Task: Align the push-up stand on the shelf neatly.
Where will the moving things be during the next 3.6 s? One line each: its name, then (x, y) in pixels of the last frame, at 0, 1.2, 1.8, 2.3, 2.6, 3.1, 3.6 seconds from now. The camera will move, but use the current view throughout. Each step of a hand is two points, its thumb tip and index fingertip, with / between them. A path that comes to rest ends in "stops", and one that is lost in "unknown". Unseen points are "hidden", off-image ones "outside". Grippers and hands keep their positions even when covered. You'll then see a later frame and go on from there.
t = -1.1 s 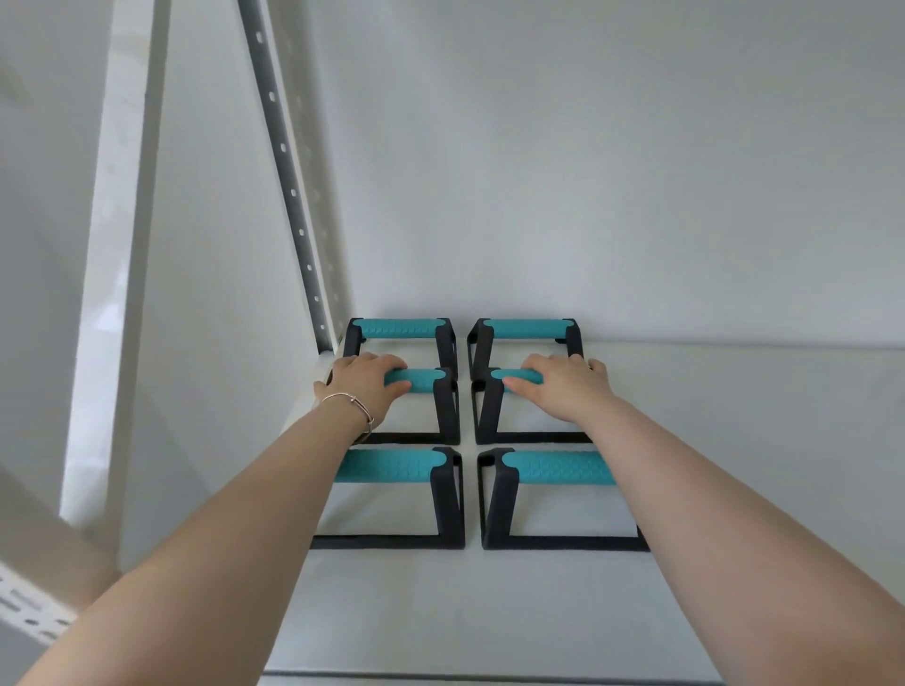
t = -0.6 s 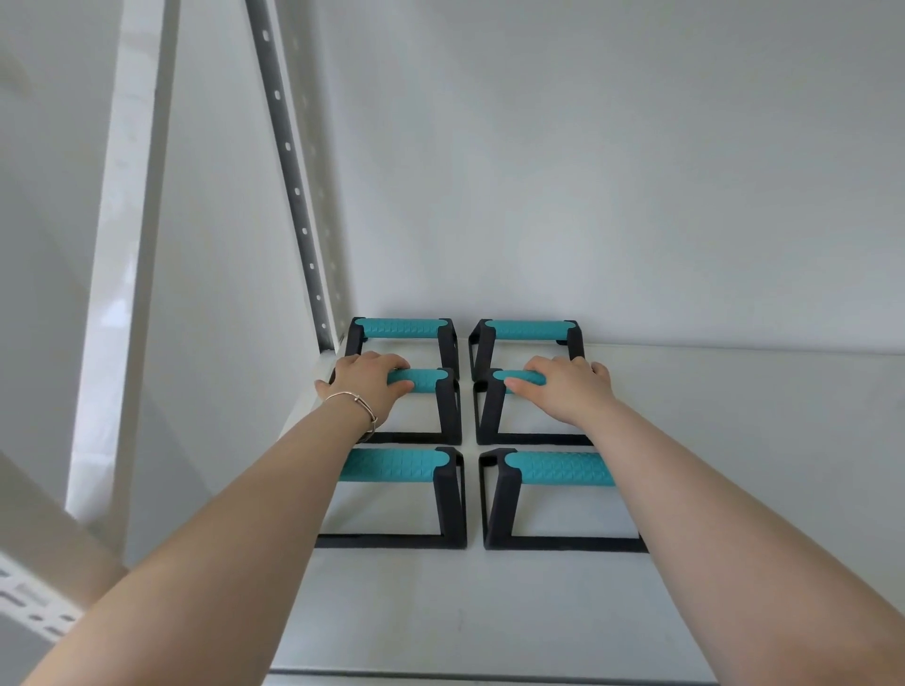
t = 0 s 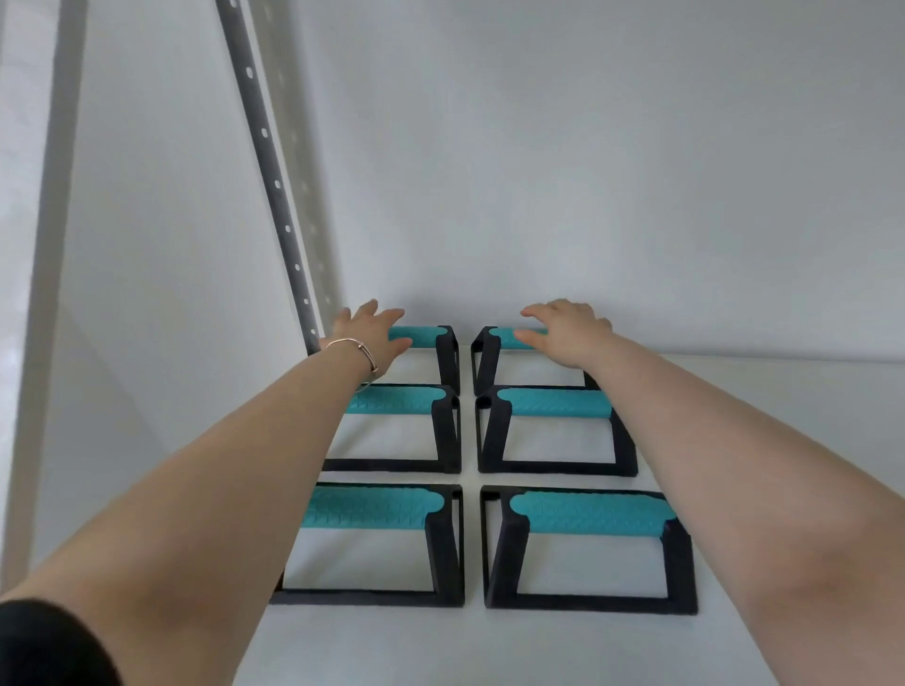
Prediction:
left hand: (406, 336)/(397, 308) (399, 340)/(401, 317) (413, 493)/(397, 477) (413, 507)/(399, 479) stops
right hand: (517, 328)/(528, 313) (527, 335)/(532, 317) (529, 484)/(555, 472) (536, 491)/(567, 502) stops

